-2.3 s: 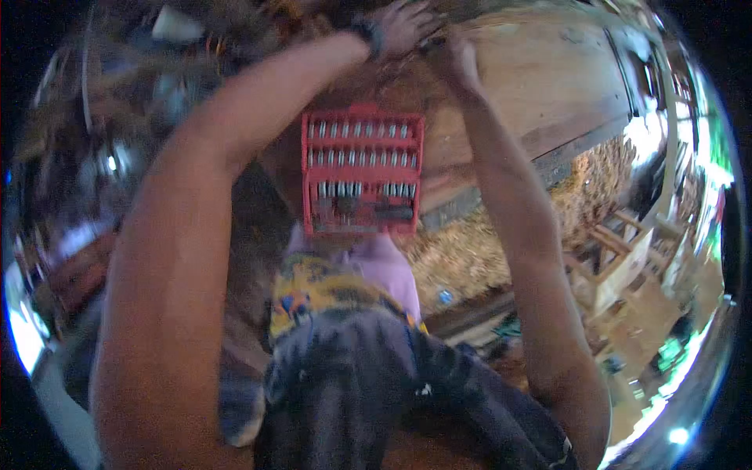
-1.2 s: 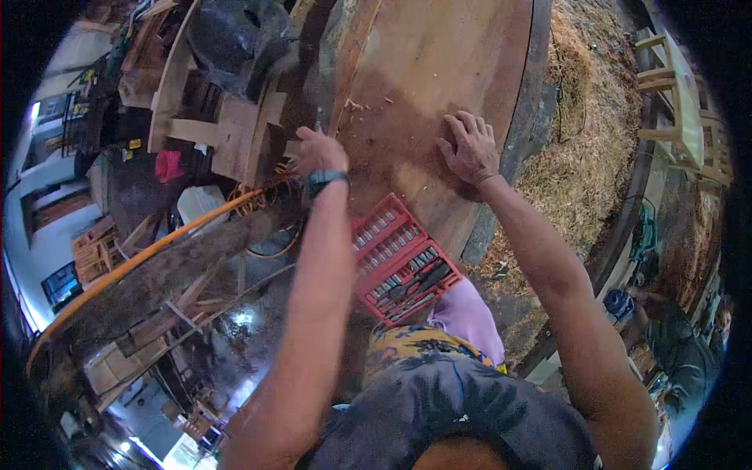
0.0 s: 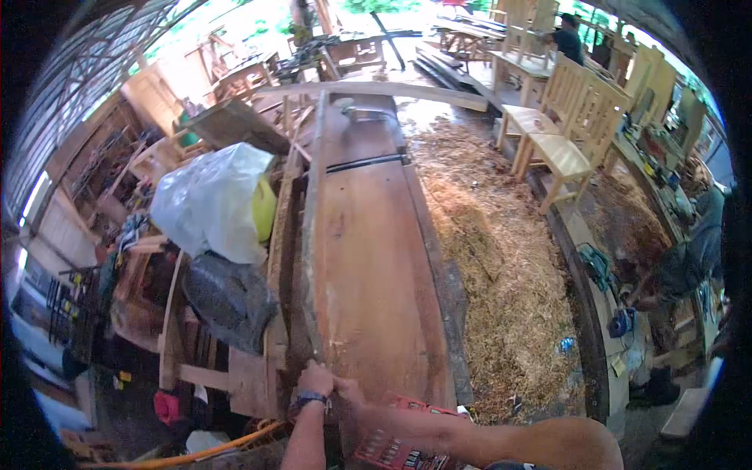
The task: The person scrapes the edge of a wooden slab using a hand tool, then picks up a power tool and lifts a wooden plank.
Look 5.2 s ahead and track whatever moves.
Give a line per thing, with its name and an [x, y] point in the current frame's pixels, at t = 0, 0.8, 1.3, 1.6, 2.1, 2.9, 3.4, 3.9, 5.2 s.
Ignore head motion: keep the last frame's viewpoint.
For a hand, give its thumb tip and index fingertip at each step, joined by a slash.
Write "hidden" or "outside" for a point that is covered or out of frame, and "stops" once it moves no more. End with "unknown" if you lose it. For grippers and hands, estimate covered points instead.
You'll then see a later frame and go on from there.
left hand: [320, 365]/[315, 369] [324, 375]/[324, 364] [321, 381]/[324, 364] [322, 380]/[320, 369] [325, 362]/[321, 369] [303, 378]/[303, 370] [303, 379]/[297, 367] [331, 387]/[320, 392] [325, 371]/[319, 375]
right hand: [327, 385]/[323, 373] [326, 392]/[327, 373] [334, 382]/[333, 373] [338, 367]/[336, 354] [325, 365]/[325, 361] [316, 375]/[312, 352] [323, 377]/[313, 369] [317, 366]/[313, 363] [333, 359]/[326, 352]

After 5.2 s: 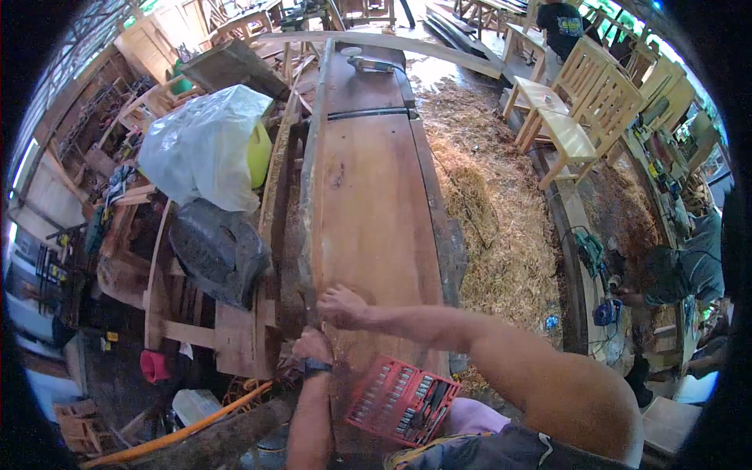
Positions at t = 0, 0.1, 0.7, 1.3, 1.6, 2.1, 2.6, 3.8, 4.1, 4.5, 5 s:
small metal T-handle wrench: [315, 322] [319, 321] [300, 318] hidden hidden hidden hidden [313, 325] [315, 335] [317, 328] [303, 335]
left hand: [318, 329]/[311, 334] [319, 326]/[310, 328] [308, 320]/[306, 327] [302, 328]/[298, 335] [327, 337]/[317, 340] [361, 302]/[359, 306] [351, 356]/[352, 358] [308, 323]/[310, 320] [310, 332]/[312, 327] [318, 333]/[315, 326] [345, 332]/[337, 329]
right hand: [327, 317]/[320, 309] [329, 320]/[321, 309] [314, 334]/[306, 314] [318, 333]/[314, 330] [301, 325]/[296, 323] [310, 316]/[304, 305] [360, 279]/[351, 267] [324, 329]/[322, 326] [328, 342]/[328, 337] [328, 335]/[326, 329] [301, 332]/[305, 330]

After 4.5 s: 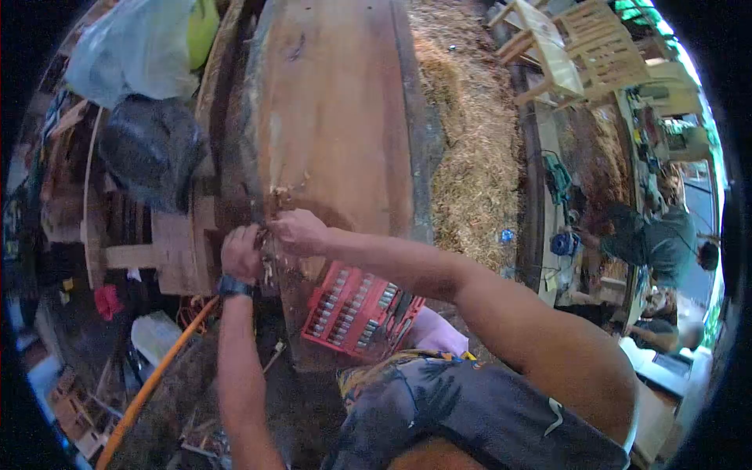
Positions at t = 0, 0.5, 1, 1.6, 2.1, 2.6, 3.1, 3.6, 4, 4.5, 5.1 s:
small metal T-handle wrench: [264, 228] [248, 238] [233, 248] [258, 241] [251, 218] [252, 257] [253, 253] [254, 249] [255, 245] [251, 247] [246, 251]
left hand: [266, 235]/[261, 226] [299, 234]/[290, 230] [232, 251]/[213, 250] [261, 255]/[255, 261] [263, 255]/[255, 250] [249, 253]/[243, 245] [294, 257]/[288, 257] [266, 245]/[251, 243] [260, 239]/[253, 244] [318, 255]/[313, 258] [261, 245]/[252, 247]
right hand: [278, 237]/[275, 228] [246, 235]/[249, 232] [254, 247]/[256, 242] [269, 233]/[269, 221] [247, 232]/[259, 223] [254, 233]/[263, 225] [254, 240]/[259, 226] [268, 234]/[265, 229] [268, 225]/[276, 224] [262, 243]/[261, 233] [253, 239]/[266, 231]

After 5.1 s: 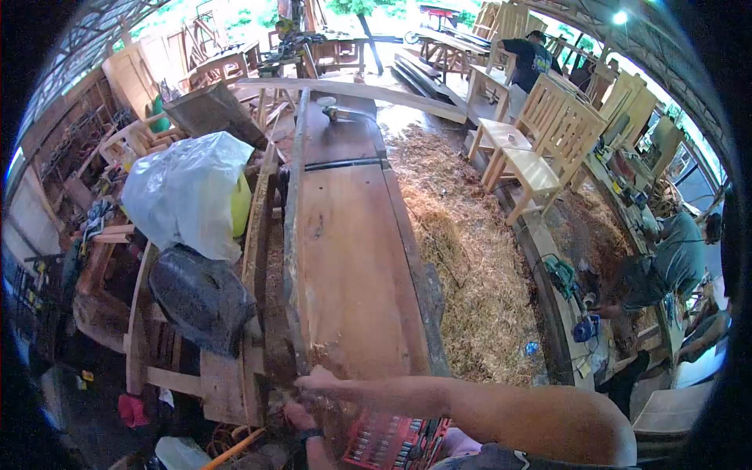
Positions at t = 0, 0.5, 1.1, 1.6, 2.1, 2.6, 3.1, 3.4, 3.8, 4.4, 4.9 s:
small metal T-handle wrench: [291, 391] [297, 371] [294, 391] [301, 394] [295, 376] [306, 372] hidden hidden hidden [314, 382] [302, 380]
left hand: [303, 389]/[295, 390] [291, 390]/[294, 387] [310, 390]/[299, 389] [308, 394]/[304, 392] [296, 373]/[293, 375] [305, 373]/[300, 371] [310, 370]/[305, 370] [306, 374]/[298, 373] [307, 380]/[302, 376] [310, 380]/[304, 375] [305, 369]/[303, 376]
right hand: [299, 381]/[309, 376] [298, 388]/[305, 388] [300, 387]/[305, 384] [303, 379]/[302, 377] [302, 400]/[301, 387] [343, 409]/[341, 397] [437, 397]/[434, 393] [424, 401]/[420, 395] [353, 400]/[349, 396] [312, 387]/[311, 387] [307, 359]/[305, 360]

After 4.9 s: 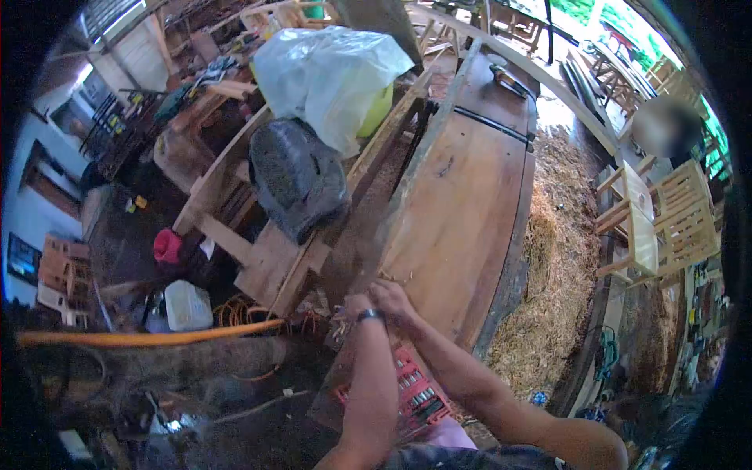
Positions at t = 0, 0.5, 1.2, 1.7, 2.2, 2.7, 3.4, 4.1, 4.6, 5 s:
small metal T-handle wrench: [351, 298] [342, 290] [361, 293] [349, 278] hidden hidden [348, 306] [342, 305] [361, 278] [352, 309]
left hand: [356, 289]/[349, 294] [361, 284]/[351, 286] [360, 299]/[351, 297] [379, 297]/[367, 293] [354, 301]/[340, 280] [360, 300]/[348, 291] [356, 310]/[348, 317] [351, 308]/[334, 307] [385, 287]/[378, 293] [358, 305]/[351, 317]
right hand: [371, 283]/[367, 282] [362, 308]/[362, 299] [369, 289]/[364, 285] [350, 293]/[355, 292] [345, 299]/[347, 298] [360, 279]/[364, 276] [362, 299]/[360, 296] [359, 302]/[356, 299] [357, 307]/[361, 303] [362, 298]/[358, 296]

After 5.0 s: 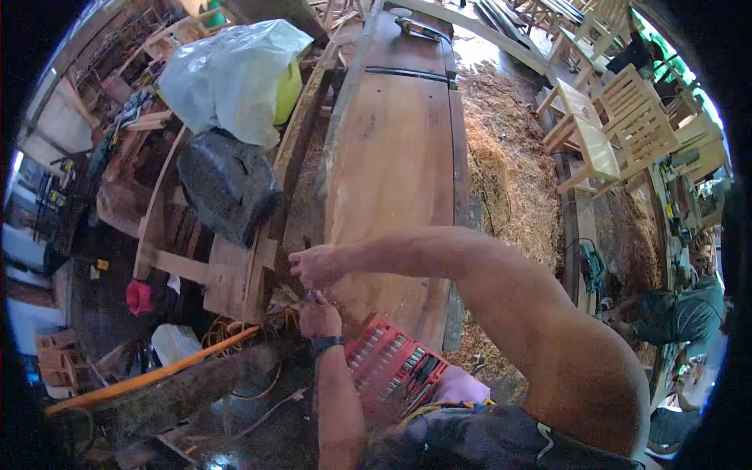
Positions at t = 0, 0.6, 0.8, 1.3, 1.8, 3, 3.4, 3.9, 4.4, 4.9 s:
small metal T-handle wrench: [311, 294] [302, 269] [311, 297] [313, 291] [312, 303] [314, 278] [313, 287] [312, 300] [306, 272] [313, 289]
left hand: [316, 288]/[315, 302] [337, 292]/[327, 289] [340, 289]/[327, 285] [320, 298]/[309, 307] [336, 295]/[321, 291] [312, 285]/[310, 288] [338, 253]/[330, 262] [325, 298]/[314, 306] [332, 295]/[325, 291] [324, 293]/[313, 298]
right hand: [316, 279]/[312, 279] [311, 285]/[318, 278] [313, 284]/[310, 277] [316, 271]/[314, 263] [320, 286]/[315, 282] [318, 268]/[324, 261] [308, 290]/[308, 286] [317, 290]/[309, 287] [309, 284]/[313, 277] [315, 274]/[311, 267]

